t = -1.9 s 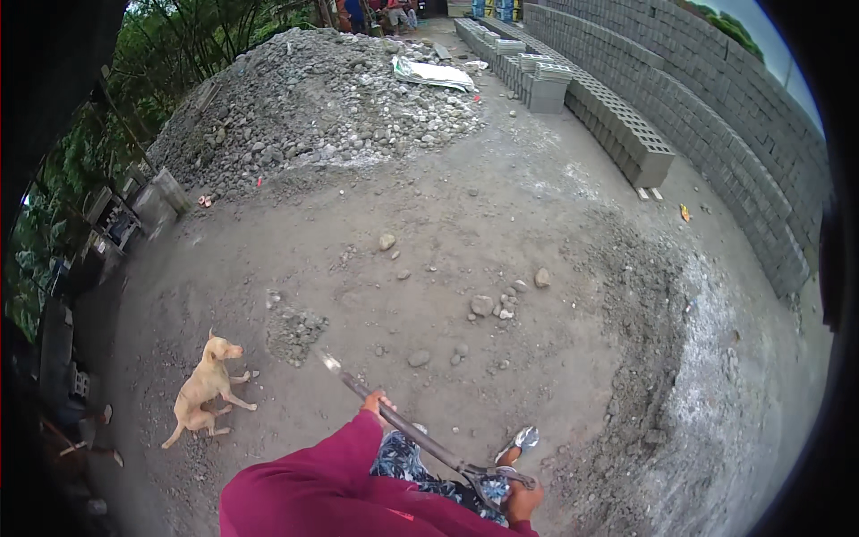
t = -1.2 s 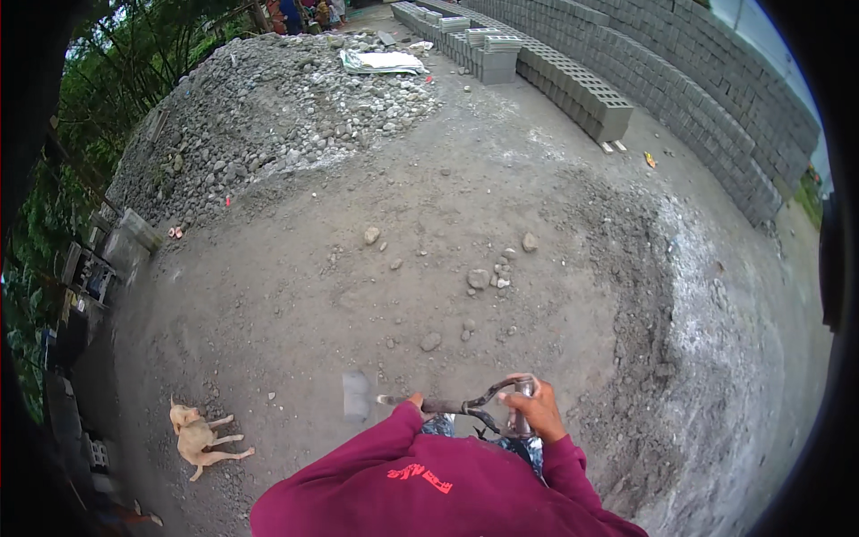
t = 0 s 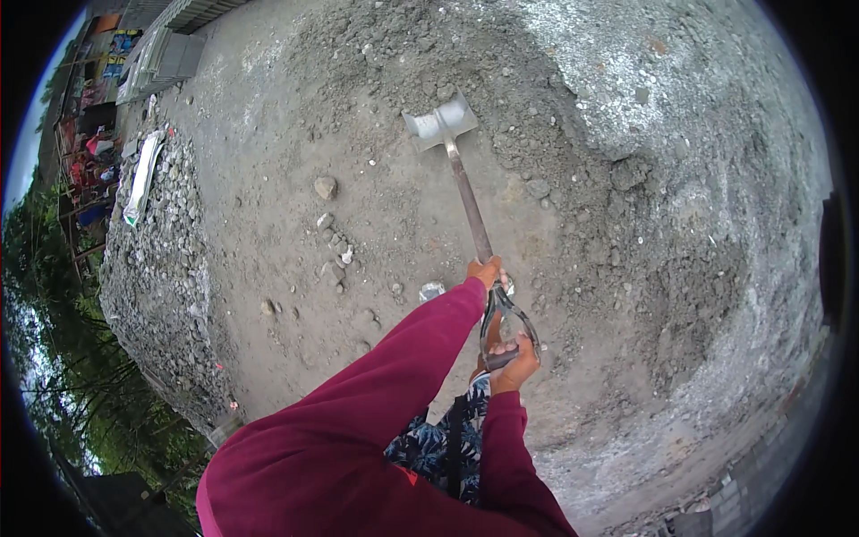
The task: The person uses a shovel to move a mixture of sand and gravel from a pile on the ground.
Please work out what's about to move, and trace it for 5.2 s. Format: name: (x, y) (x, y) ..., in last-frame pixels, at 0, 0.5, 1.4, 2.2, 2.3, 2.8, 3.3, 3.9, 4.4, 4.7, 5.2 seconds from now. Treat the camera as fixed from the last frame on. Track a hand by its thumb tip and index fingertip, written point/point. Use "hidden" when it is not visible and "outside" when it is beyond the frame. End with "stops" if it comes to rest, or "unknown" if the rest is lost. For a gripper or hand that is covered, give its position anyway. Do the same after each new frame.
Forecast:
metal shovel with D-handle: (476, 231) (458, 164) (471, 157) (458, 341) (411, 399) (332, 519) (352, 463) (327, 299) (483, 234) (389, 121) (404, 143)
left hand: (502, 257)/(500, 263) (482, 175)/(481, 182) (463, 126)/(463, 132) (477, 316)/(481, 319) (398, 375)/(402, 377) (343, 504)/(346, 501) (363, 423)/(369, 420) (299, 241)/(304, 246) (486, 206)/(485, 213) (401, 94)/(400, 96) (399, 111)/(398, 117)
right hand: (525, 334)/(521, 343) (505, 239)/(506, 240) (553, 273)/(551, 281) (654, 445)/(655, 429) (551, 429)/(554, 422) (299, 536)/(295, 524) (319, 506)/(318, 490) (509, 417)/(515, 411) (556, 390)/(549, 394) (433, 191)/(432, 197) (477, 235)/(473, 239)

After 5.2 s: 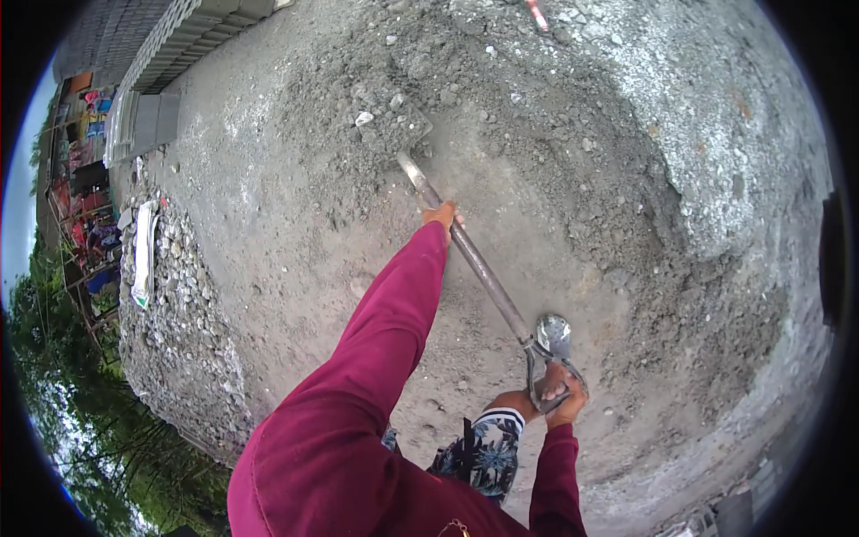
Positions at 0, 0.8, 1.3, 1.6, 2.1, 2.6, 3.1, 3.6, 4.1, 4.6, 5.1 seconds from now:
metal shovel with D-handle: (472, 258) (583, 492) outside outside outside (397, 502) (533, 348) (486, 188) (514, 329) (552, 488) outside
left hand: (453, 202)/(450, 208) (548, 454)/(551, 451) outside outside (402, 503)/(413, 500) (346, 433)/(349, 431) (533, 295)/(530, 299) (479, 145)/(477, 149) (502, 268)/(498, 273) (533, 434)/(539, 435) outside

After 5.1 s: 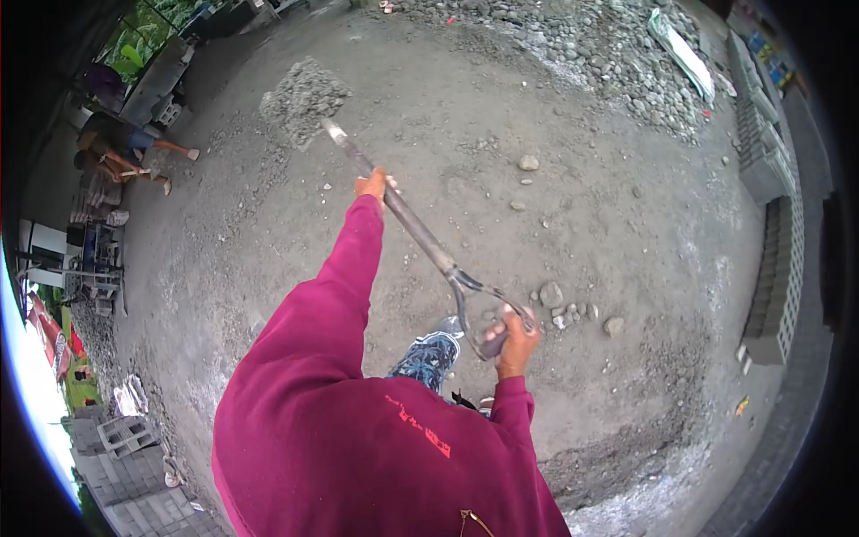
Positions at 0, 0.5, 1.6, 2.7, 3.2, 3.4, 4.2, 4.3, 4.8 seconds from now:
metal shovel with D-handle: (405, 217) (410, 304) (679, 431) (707, 413) (720, 414) (719, 404) (692, 433) (702, 406) (679, 473)
left hand: (383, 175)/(384, 183) (413, 295)/(411, 296) (676, 402)/(671, 402) (690, 421)/(686, 408) (708, 420)/(704, 406) (708, 409)/(704, 399) (681, 430)/(675, 415) (692, 397)/(686, 385) (671, 470)/(662, 472)
right hand: (505, 317)/(505, 313) (481, 323)/(489, 311) (678, 504)/(675, 503) (715, 455)/(716, 457) (724, 453)/(722, 453) (719, 438)/(718, 440) (693, 486)/(689, 490) (703, 455)/(699, 460) (686, 523)/(684, 526)

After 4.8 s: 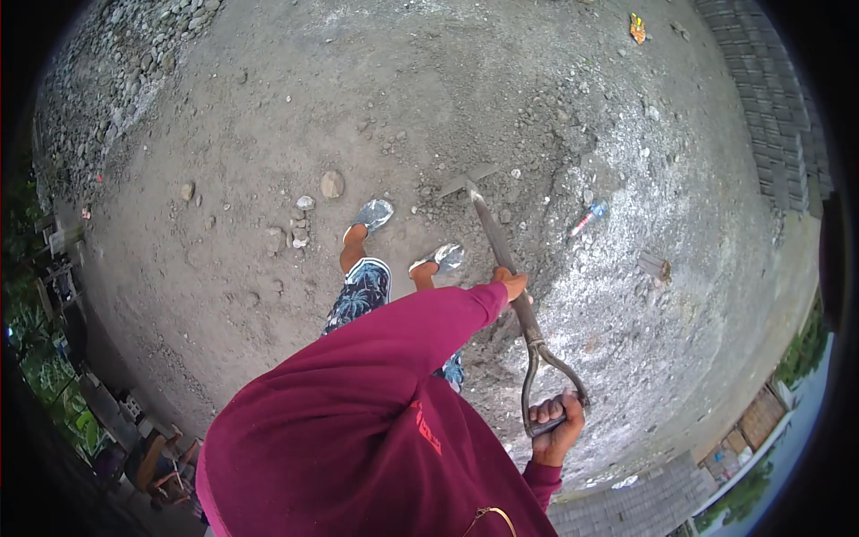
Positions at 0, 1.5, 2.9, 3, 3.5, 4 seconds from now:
metal shovel with D-handle: (514, 289) (372, 352) (420, 264) (413, 279) (389, 384) (216, 383)
left hand: (524, 269)/(515, 277) (391, 324)/(384, 325) (445, 242)/(441, 242) (438, 253)/(433, 253) (402, 369)/(401, 368) (197, 355)/(200, 355)
right hand: (569, 393)/(566, 399) (329, 458)/(328, 460) (369, 347)/(366, 347) (369, 368)/(364, 368) (394, 463)/(390, 463) (291, 433)/(298, 433)

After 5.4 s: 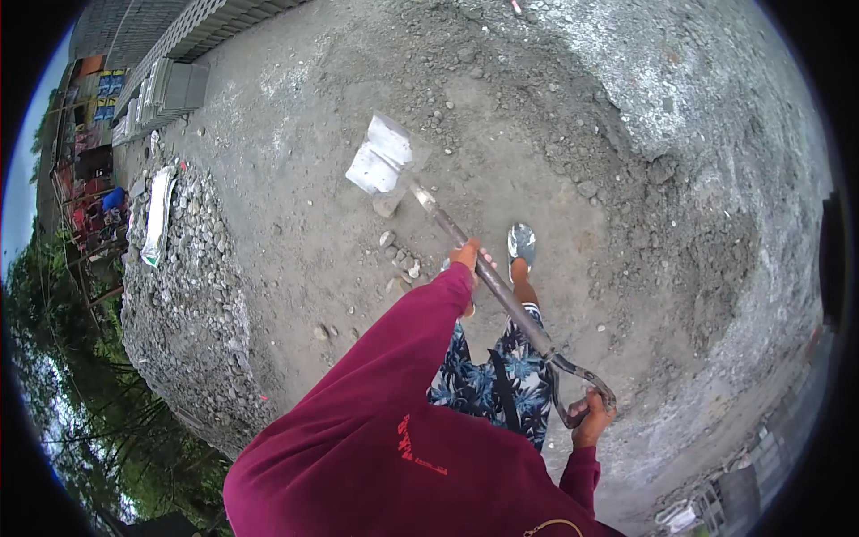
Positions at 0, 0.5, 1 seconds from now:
metal shovel with D-handle: (483, 270) (490, 198) (451, 142)
left hand: (477, 243)/(475, 247) (495, 185)/(493, 190) (451, 115)/(447, 121)
right hand: (591, 390)/(591, 392) (552, 306)/(549, 310) (523, 231)/(521, 237)

